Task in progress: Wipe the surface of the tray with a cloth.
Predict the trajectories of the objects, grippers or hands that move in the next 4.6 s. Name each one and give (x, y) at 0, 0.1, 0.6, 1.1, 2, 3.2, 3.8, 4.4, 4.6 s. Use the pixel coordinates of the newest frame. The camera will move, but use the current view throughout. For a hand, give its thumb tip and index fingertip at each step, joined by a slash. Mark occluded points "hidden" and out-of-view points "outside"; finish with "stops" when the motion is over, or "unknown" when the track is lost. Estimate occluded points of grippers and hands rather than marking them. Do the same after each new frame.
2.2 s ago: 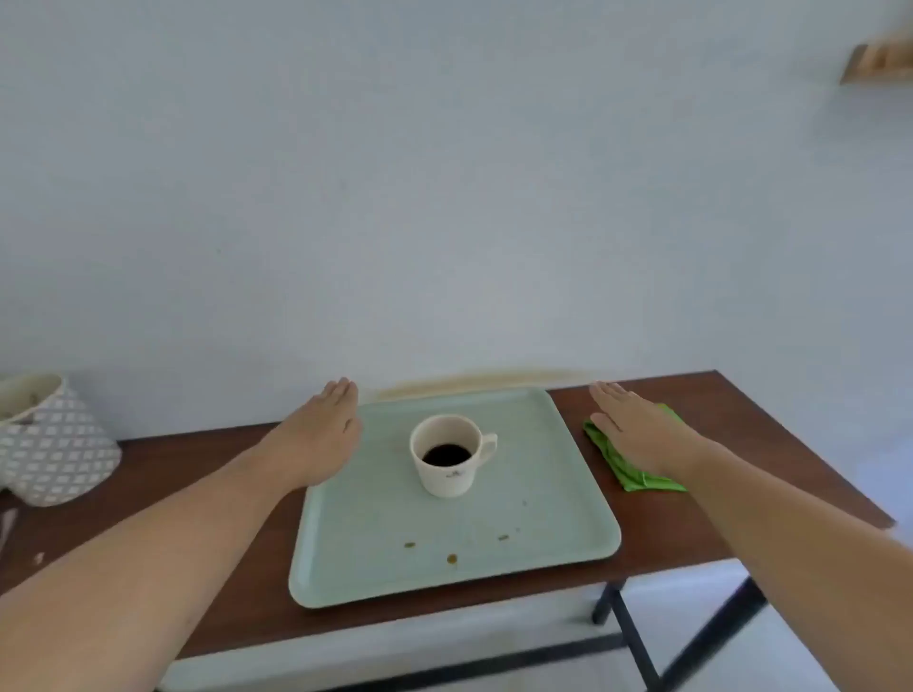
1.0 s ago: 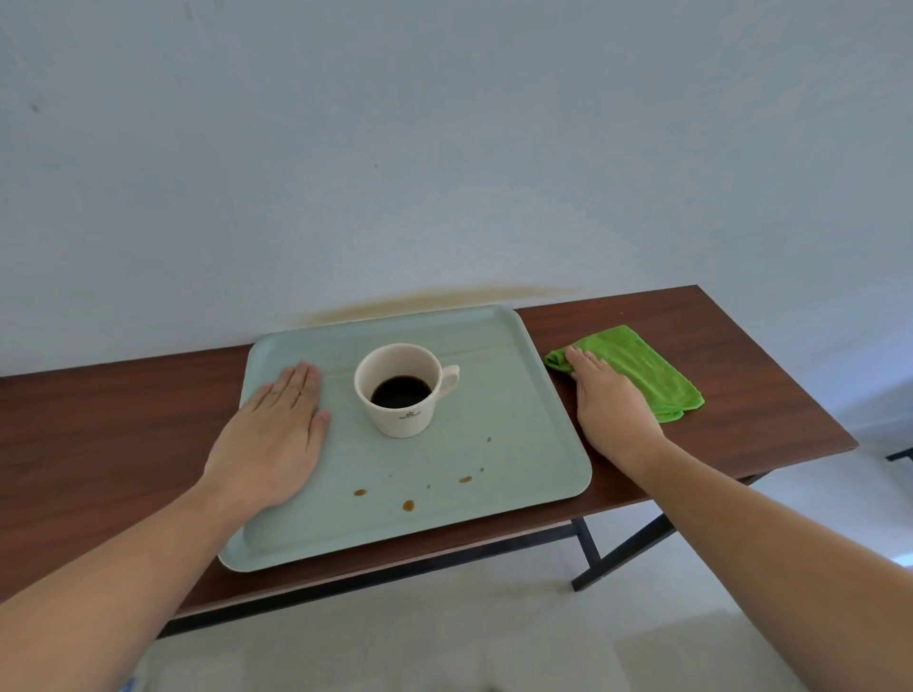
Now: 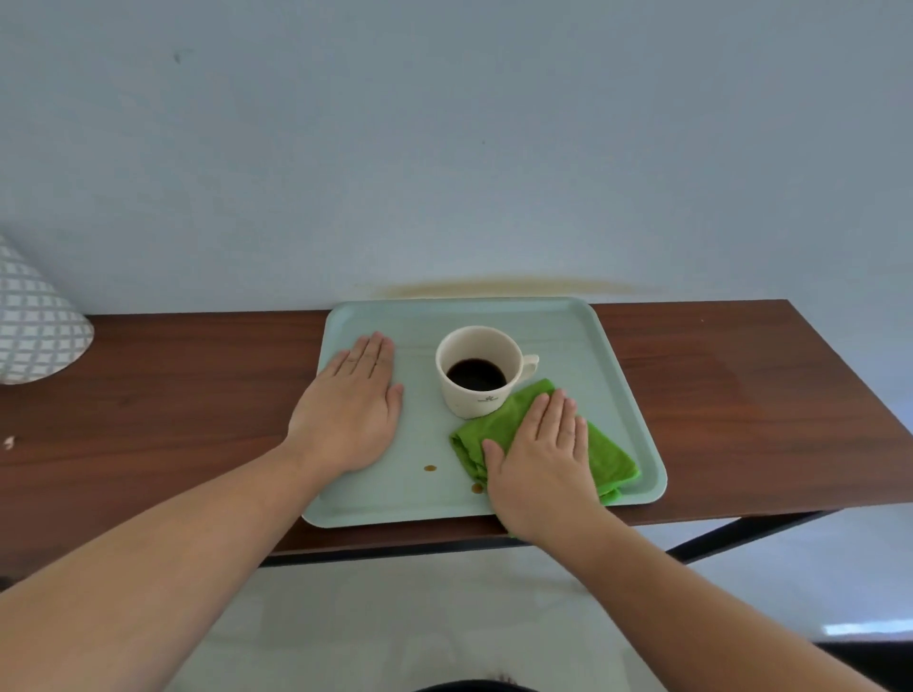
green cloth: (546, 442) (526, 451) (457, 462) (577, 383) (521, 323) (581, 403) (577, 390) (536, 339) (559, 323)
white coffee cup: (478, 371) (478, 371) (478, 371) (478, 371) (478, 371) (478, 371) (478, 371) (443, 365) (445, 364)
right hand: (488, 435)/(551, 395) (469, 441)/(535, 400) (412, 505)/(406, 446) (537, 395)/(542, 352) (511, 359)/(483, 330) (557, 429)/(540, 381) (542, 419)/(541, 371) (513, 362)/(498, 326) (539, 338)/(535, 305)

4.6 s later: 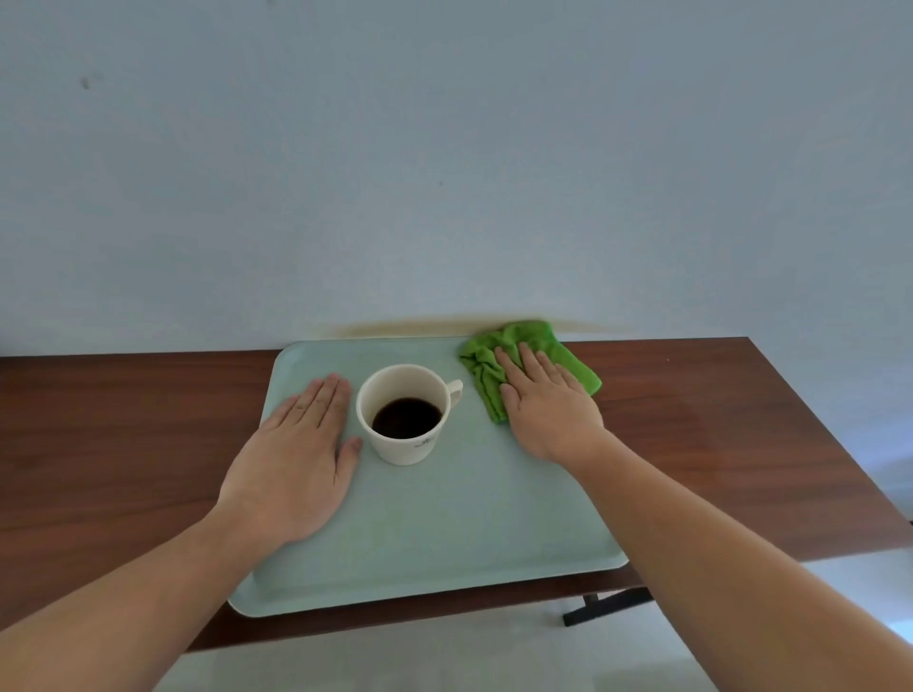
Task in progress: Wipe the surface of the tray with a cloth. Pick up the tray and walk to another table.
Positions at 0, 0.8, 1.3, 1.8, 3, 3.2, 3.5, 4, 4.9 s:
green cloth: (525, 367) (636, 406) (635, 390) (635, 390) (635, 390) (635, 390) (635, 390) (635, 390) hidden
pale green tray: (428, 469) (428, 469) (435, 470) (424, 483) (478, 585) (613, 621) outside outside outside
white coffee cup: (404, 414) (404, 414) (404, 414) (395, 424) (476, 485) (596, 524) (843, 580) outside outside
left hand: (355, 431)/(343, 375) (356, 431)/(343, 375) (269, 488)/(256, 448) (260, 480)/(234, 503) (323, 530)/(277, 532) (447, 556)/(405, 546) (692, 592)/(648, 573) outside outside
right hand: (505, 381)/(501, 345) (610, 418)/(629, 389) (594, 475)/(624, 456) (560, 463)/(603, 480) (697, 608)/(716, 619) outside outside outside outside

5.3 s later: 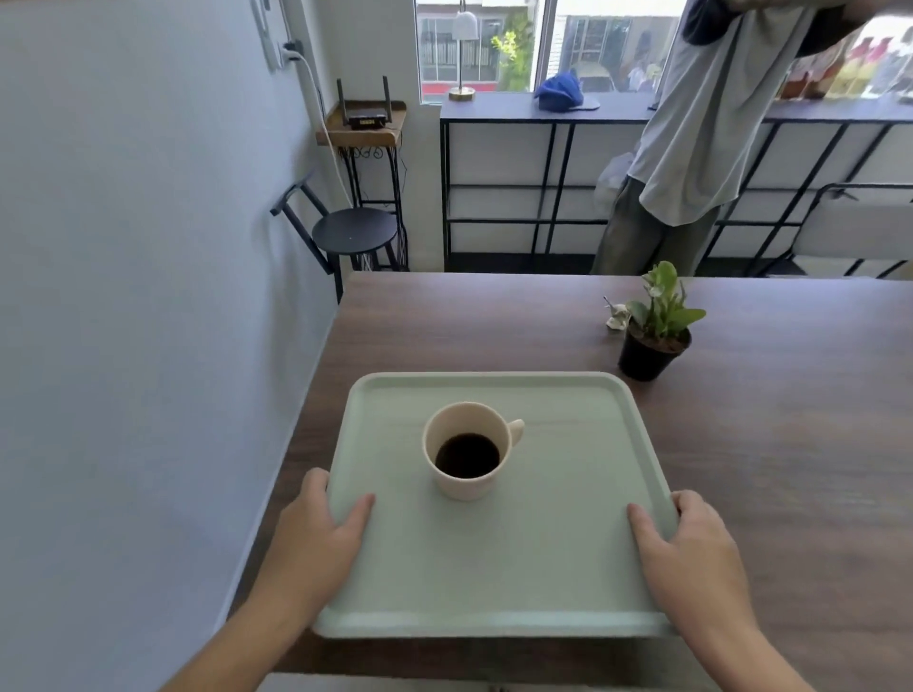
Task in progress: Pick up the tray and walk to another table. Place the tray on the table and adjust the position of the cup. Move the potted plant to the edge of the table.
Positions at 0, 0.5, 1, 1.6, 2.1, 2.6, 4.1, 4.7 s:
pale green tray: (494, 497) (489, 449) (488, 440) stops
white coffee cup: (466, 449) (466, 415) (468, 410) (477, 408) (485, 409) (497, 412) (499, 429) (499, 429)
left hand: (367, 492)/(344, 502) (382, 444)/(362, 453) (391, 441)/(366, 423) (500, 432)/(447, 377) (505, 436)/(467, 387) (498, 442)/(498, 379) (517, 302)/(513, 293) (623, 330)/(631, 319)
right hand: (635, 503)/(653, 509) (602, 467)/(624, 453) (591, 452)/(613, 428) (503, 376)/(482, 381) (510, 379)/(488, 385) (537, 398)/(511, 400) (621, 330)/(700, 312) (627, 331)/(667, 320)

